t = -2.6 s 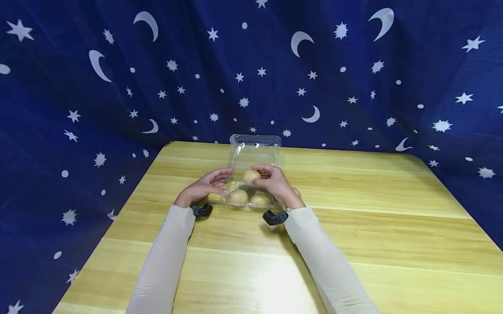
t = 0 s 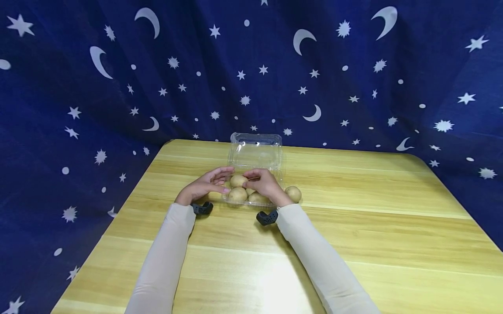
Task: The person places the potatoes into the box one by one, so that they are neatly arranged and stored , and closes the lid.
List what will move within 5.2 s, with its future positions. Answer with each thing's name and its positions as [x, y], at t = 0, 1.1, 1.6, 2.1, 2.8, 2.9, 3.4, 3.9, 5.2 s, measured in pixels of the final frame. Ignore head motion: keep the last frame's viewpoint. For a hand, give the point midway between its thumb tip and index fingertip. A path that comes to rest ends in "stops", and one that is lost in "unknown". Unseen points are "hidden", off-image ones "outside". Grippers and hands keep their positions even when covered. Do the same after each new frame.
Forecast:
right hand: [248, 181] [256, 181] [263, 182] [274, 182] [287, 179] [289, 179] [297, 180] [299, 187] [301, 194]

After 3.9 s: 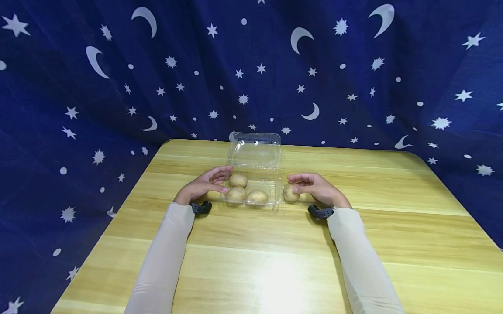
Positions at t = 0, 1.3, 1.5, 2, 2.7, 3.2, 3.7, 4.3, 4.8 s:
small yellow potato: [291, 194] [293, 192] [294, 190] [295, 186] [294, 182] [292, 178] [285, 178] [276, 177] [270, 177]
right hand: [298, 186] [300, 193] [301, 191] [302, 186] [302, 183] [299, 178] [293, 178] [283, 176] [277, 176]

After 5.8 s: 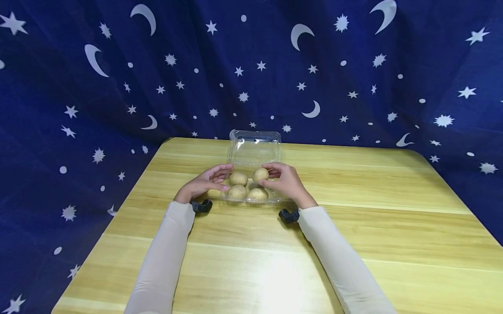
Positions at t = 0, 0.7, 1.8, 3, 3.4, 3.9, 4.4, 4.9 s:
right hand: [265, 175] [263, 179] [262, 181] [272, 172] [281, 167] [288, 168] stops

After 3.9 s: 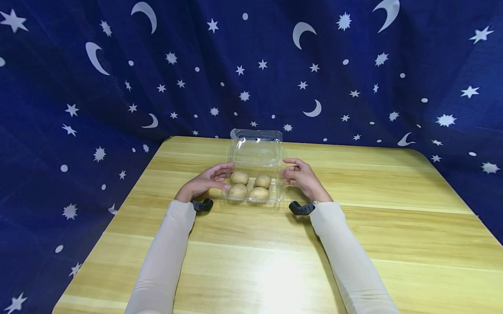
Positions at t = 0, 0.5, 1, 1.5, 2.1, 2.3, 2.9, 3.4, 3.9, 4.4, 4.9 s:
clear plastic box with hinged lid: [255, 167] [254, 167] [254, 166] [254, 167] [255, 171] [255, 173] [254, 180] stops
left hand: [235, 177] [235, 176] [235, 176] [231, 170] [233, 170] [233, 171] [231, 171] [230, 167] [232, 172] [233, 174] [234, 176]
right hand: [289, 167] [288, 169] [287, 168] [286, 169] [287, 168] [287, 169] [288, 170] [289, 170] [288, 169] [287, 170] [286, 179]

